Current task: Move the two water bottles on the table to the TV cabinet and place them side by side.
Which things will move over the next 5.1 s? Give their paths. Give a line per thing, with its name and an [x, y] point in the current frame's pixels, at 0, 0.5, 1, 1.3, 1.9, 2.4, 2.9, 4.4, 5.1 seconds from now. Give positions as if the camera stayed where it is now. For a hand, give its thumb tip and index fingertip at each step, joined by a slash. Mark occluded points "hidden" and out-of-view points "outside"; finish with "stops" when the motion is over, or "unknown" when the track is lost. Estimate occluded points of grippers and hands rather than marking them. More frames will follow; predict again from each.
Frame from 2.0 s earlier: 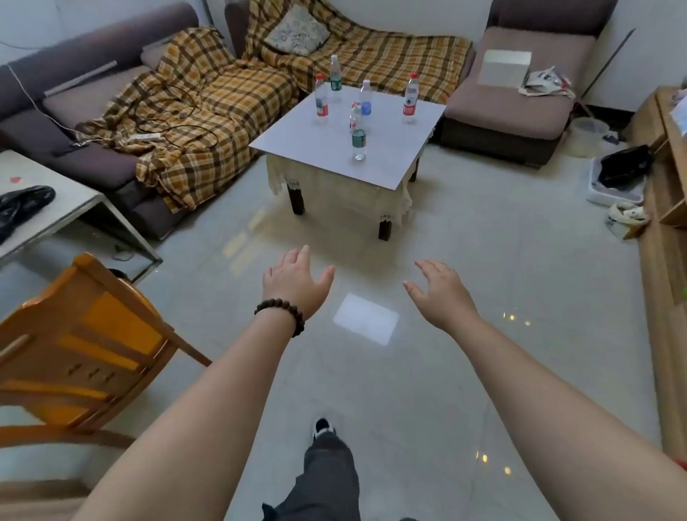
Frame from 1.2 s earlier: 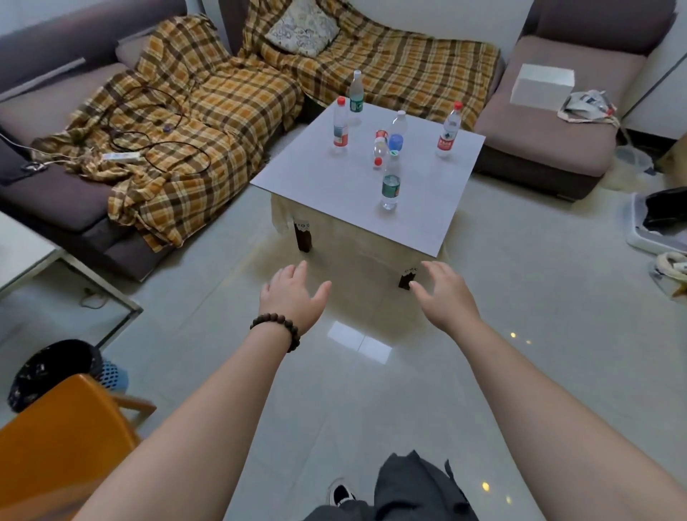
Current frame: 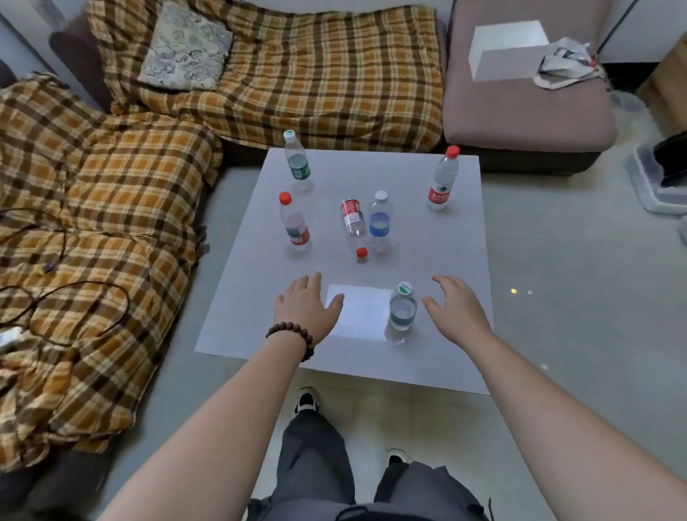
green-label water bottle with white cap: [403, 312] [403, 312] [403, 312] [398, 301] [364, 275] [374, 281] [429, 330] outside outside
red-capped water bottle with red picture label: [294, 222] [294, 222] [294, 222] [294, 222] [294, 221] [305, 231] [372, 261] outside outside
left hand: [338, 291]/[316, 269] [323, 242]/[318, 225] [310, 252]/[306, 236] [299, 250]/[287, 233] [294, 218]/[277, 199] [303, 219]/[299, 206] [372, 254]/[374, 236] outside outside
right hand: [426, 296]/[434, 276] [397, 280]/[415, 268] [381, 291]/[407, 276] [380, 282]/[394, 276] [347, 257]/[360, 248] [356, 260]/[370, 253] [413, 307]/[432, 308] outside outside

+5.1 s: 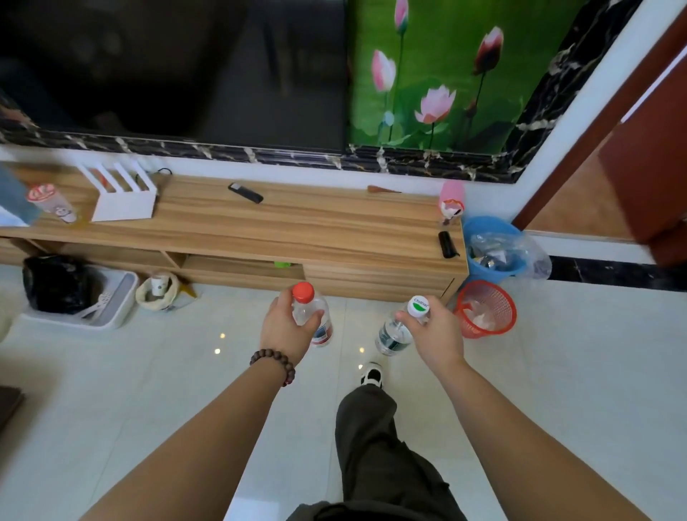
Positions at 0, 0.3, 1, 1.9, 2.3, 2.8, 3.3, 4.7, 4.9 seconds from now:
green-label water bottle with white cap: [399, 330] [402, 226] [373, 179] [363, 191] [364, 192] [361, 182] [360, 181] [359, 161] [359, 161]
red-capped water bottle with red picture label: [312, 315] [333, 213] [343, 179] [343, 186] [344, 184] [345, 179] [344, 180] [342, 158] [342, 158]
left hand: [318, 309]/[302, 292] [338, 212]/[323, 199] [348, 179]/[341, 170] [350, 194]/[329, 177] [350, 203]/[340, 192] [352, 198]/[343, 189] [353, 198]/[331, 185] [260, 189]/[232, 184] [228, 239]/[193, 242]
right hand: [395, 312]/[410, 313] [399, 218]/[410, 218] [372, 174]/[380, 173] [354, 196]/[374, 179] [357, 206]/[369, 194] [355, 197]/[367, 185] [349, 198]/[368, 183] [306, 170]/[301, 161] [271, 202]/[266, 202]

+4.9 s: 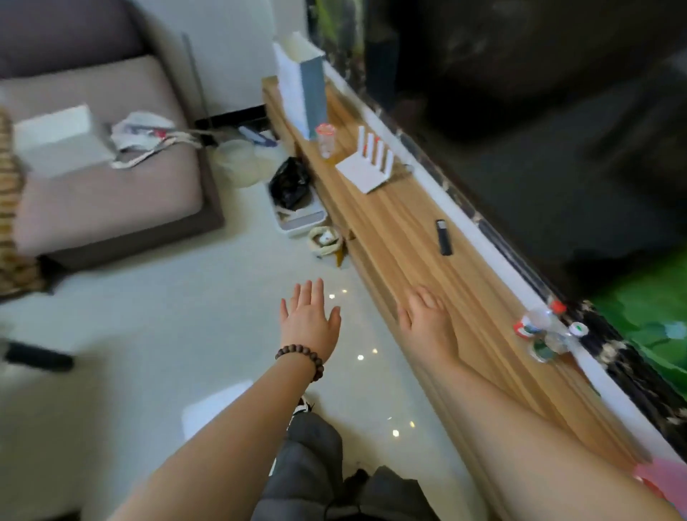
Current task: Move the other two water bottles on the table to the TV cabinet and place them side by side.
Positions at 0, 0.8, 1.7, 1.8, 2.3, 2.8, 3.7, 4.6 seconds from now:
left hand: [335, 302]/[316, 276] outside outside outside outside outside outside outside
right hand: [401, 308]/[405, 297] outside outside outside outside outside outside outside

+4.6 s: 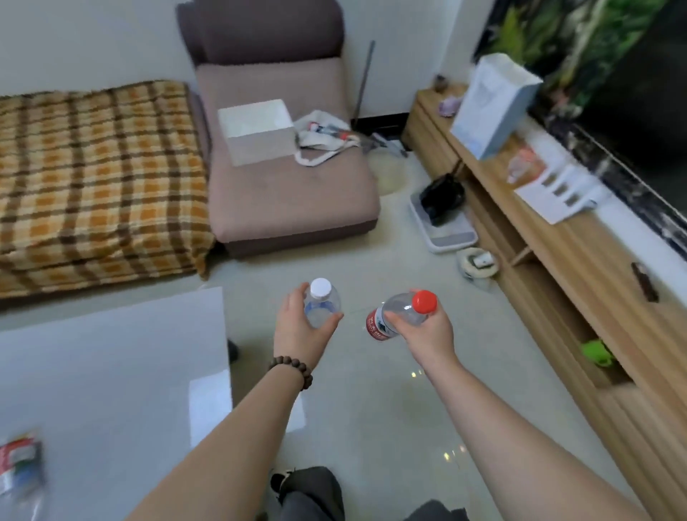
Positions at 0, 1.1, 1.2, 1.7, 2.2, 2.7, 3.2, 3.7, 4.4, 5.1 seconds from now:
blue-label water bottle with white cap: [322, 304] outside outside outside outside outside outside outside outside outside
red-capped water bottle with red and white label: [398, 314] outside outside outside outside outside outside outside outside outside
left hand: [340, 313]/[311, 286] outside outside outside outside outside outside outside outside outside
right hand: [385, 313]/[406, 294] outside outside outside outside outside outside outside outside outside

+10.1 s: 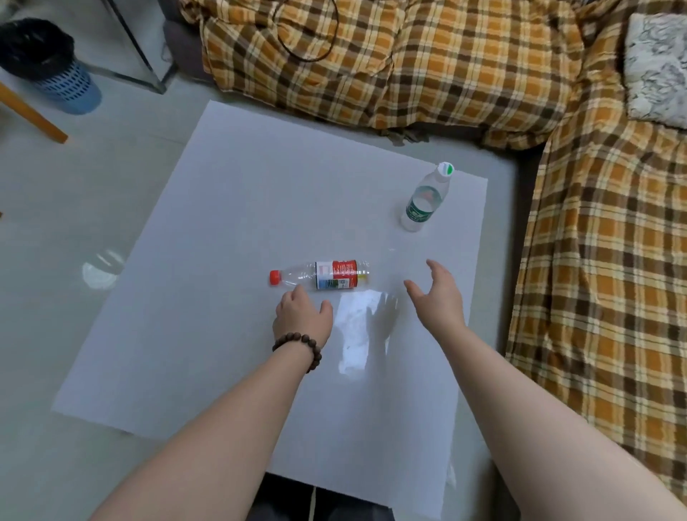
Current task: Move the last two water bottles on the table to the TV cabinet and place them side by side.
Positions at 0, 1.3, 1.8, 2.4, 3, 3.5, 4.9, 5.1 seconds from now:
red-capped water bottle with red label: [323, 275] [300, 245] [349, 306] outside outside outside hidden hidden
green-label water bottle with white cap: [426, 198] [416, 207] [487, 350] outside outside hidden hidden hidden
left hand: [323, 299]/[304, 296] [324, 245]/[279, 222] [371, 328]/[339, 266] outside outside unknown
right hand: [408, 280]/[430, 260] [404, 219]/[436, 196] [462, 362]/[512, 343] outside unknown

